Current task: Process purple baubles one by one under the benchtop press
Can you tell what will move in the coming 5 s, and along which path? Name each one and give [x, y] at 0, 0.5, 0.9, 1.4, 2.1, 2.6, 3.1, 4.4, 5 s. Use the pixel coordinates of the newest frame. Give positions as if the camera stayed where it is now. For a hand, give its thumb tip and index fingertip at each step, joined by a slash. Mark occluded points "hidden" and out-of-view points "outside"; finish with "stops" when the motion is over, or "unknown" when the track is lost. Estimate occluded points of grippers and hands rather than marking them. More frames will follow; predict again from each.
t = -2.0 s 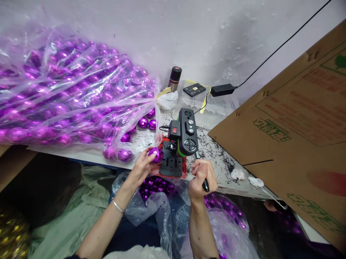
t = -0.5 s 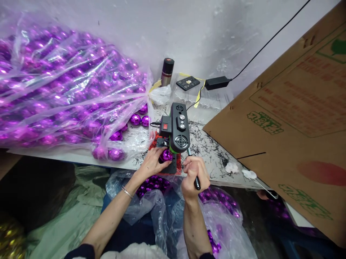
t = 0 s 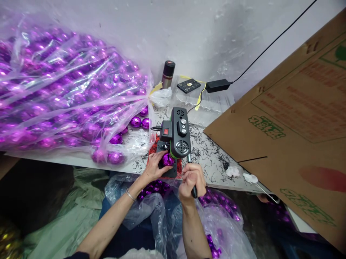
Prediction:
black press lever handle: [194, 191] [188, 191] [189, 190] [186, 189] [193, 190] [202, 188] [201, 189] [188, 191] [189, 190]
shiny purple bauble: [145, 124] [145, 124] [145, 124] [145, 124] [148, 137] [150, 147] [163, 154] [169, 161] [169, 160]
left hand: [172, 166]/[169, 153] [172, 165]/[169, 153] [173, 166]/[169, 153] [173, 165]/[170, 152] [146, 126]/[149, 119] [151, 145]/[149, 139] [165, 158]/[160, 150] [171, 167]/[165, 154] [172, 167]/[167, 154]
right hand: [191, 173]/[180, 180] [189, 178]/[177, 180] [189, 177]/[178, 180] [189, 176]/[178, 180] [190, 172]/[179, 180] [197, 165]/[185, 179] [195, 166]/[184, 178] [189, 178]/[177, 180] [189, 178]/[177, 180]

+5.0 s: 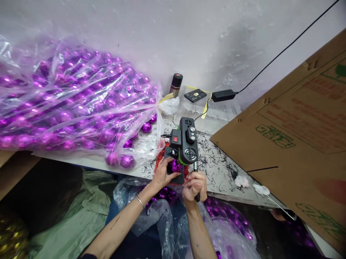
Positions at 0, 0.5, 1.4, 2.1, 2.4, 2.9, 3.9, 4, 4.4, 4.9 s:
black press lever handle: [197, 196] [208, 194] [206, 195] [208, 195] [207, 195] [197, 197] [201, 197] [213, 192] [204, 195] [203, 195]
shiny purple bauble: [176, 166] [172, 178] hidden hidden hidden hidden hidden hidden hidden hidden
shiny purple bauble: [146, 128] [146, 128] hidden [171, 163] [174, 165] [175, 166] [177, 166] [175, 173] hidden hidden
shiny purple bauble: [128, 143] [128, 143] [128, 143] [128, 143] [128, 143] [128, 143] [128, 143] [128, 143] [130, 142] [135, 139]
left hand: [179, 173]/[174, 160] [172, 188]/[173, 174] unknown
right hand: [197, 184]/[185, 186] [203, 173]/[193, 185] [202, 174]/[192, 186] [203, 174]/[192, 184] [202, 174]/[191, 183] [196, 183]/[185, 185] [201, 179]/[189, 185] [205, 171]/[194, 182] [200, 176]/[190, 186] [200, 177]/[190, 186]

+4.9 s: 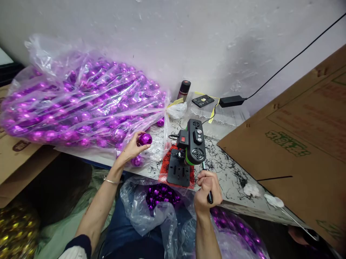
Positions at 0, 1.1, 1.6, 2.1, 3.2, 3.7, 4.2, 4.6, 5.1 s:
black press lever handle: [210, 197] [218, 196] [204, 199] [204, 199] [207, 198] [206, 198] [212, 196] [215, 196] [212, 197]
shiny purple bauble: [145, 140] [181, 166] [183, 168] [183, 167] [177, 196] hidden hidden hidden hidden
shiny purple bauble: hidden hidden hidden hidden hidden hidden [158, 145] [173, 164] [178, 164]
left hand: [150, 145]/[146, 133] [182, 172]/[179, 160] [184, 174]/[181, 161] [184, 174]/[181, 161] [168, 174]/[169, 161] [151, 130]/[151, 123] [159, 140]/[160, 138] [177, 167]/[170, 159] [182, 170]/[175, 159]
right hand: [207, 178]/[196, 187] [211, 174]/[200, 183] [203, 183]/[192, 187] [203, 185]/[192, 187] [206, 179]/[195, 187] [204, 180]/[194, 188] [209, 177]/[197, 186] stops

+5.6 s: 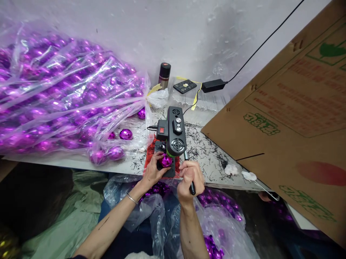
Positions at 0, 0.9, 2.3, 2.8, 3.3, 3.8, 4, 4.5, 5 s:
black press lever handle: [192, 188] [185, 189] [190, 187] [199, 182] [200, 183] [186, 188] [186, 189] [185, 188] [182, 187]
shiny purple bauble: [125, 135] [125, 135] [130, 133] [154, 154] [165, 159] stops
left hand: [168, 166]/[163, 157] [169, 165]/[164, 156] [136, 134]/[132, 127] [155, 156]/[150, 146] [166, 164]/[163, 153] [168, 165]/[163, 154] stops
right hand: [188, 169]/[177, 178] [185, 176]/[174, 178] [188, 169]/[177, 179] [195, 160]/[183, 176] [193, 160]/[183, 174] [186, 173]/[174, 179] stops

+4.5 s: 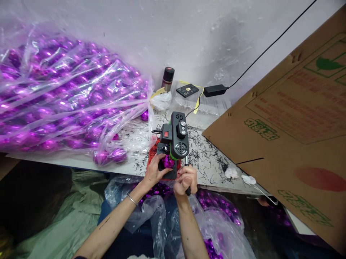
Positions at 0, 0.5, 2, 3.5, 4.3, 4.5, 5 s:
black press lever handle: [188, 190] [184, 189] [192, 190] [199, 189] [197, 189] [197, 189] [188, 191]
shiny purple bauble: [115, 137] [115, 137] hidden [155, 155] [167, 159] stops
left hand: [170, 167]/[165, 156] [171, 166]/[165, 156] [109, 136]/[111, 133] [157, 151]/[155, 149] [168, 165]/[164, 154] [171, 166]/[166, 154] [172, 167]/[167, 155]
right hand: [188, 177]/[177, 180] [187, 177]/[177, 180] [189, 172]/[179, 180] [194, 167]/[184, 179] [191, 170]/[182, 178] [191, 170]/[182, 178] [188, 177]/[177, 180]

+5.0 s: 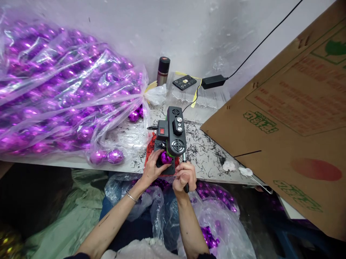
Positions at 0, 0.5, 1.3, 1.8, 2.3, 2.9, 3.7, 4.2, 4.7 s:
black press lever handle: [186, 187] [185, 186] [193, 188] [188, 187] [194, 186] [199, 184] [197, 187] [187, 188] [186, 187]
shiny purple bauble: [166, 158] [166, 157] [166, 168] hidden hidden hidden hidden hidden hidden
shiny purple bauble: [133, 116] [133, 116] [133, 116] [132, 120] [131, 123] [161, 156] [166, 158] stops
left hand: [170, 163]/[164, 151] [170, 163]/[164, 151] [164, 176]/[161, 160] [132, 119]/[130, 113] [134, 120]/[131, 117] [164, 160]/[159, 149] [169, 163]/[165, 150] stops
right hand: [185, 174]/[174, 176] [184, 174]/[175, 176] [189, 170]/[180, 178] [185, 171]/[177, 178] [190, 167]/[179, 178] [192, 163]/[182, 174] [191, 166]/[181, 176] [186, 175]/[175, 177] [186, 175]/[175, 176]

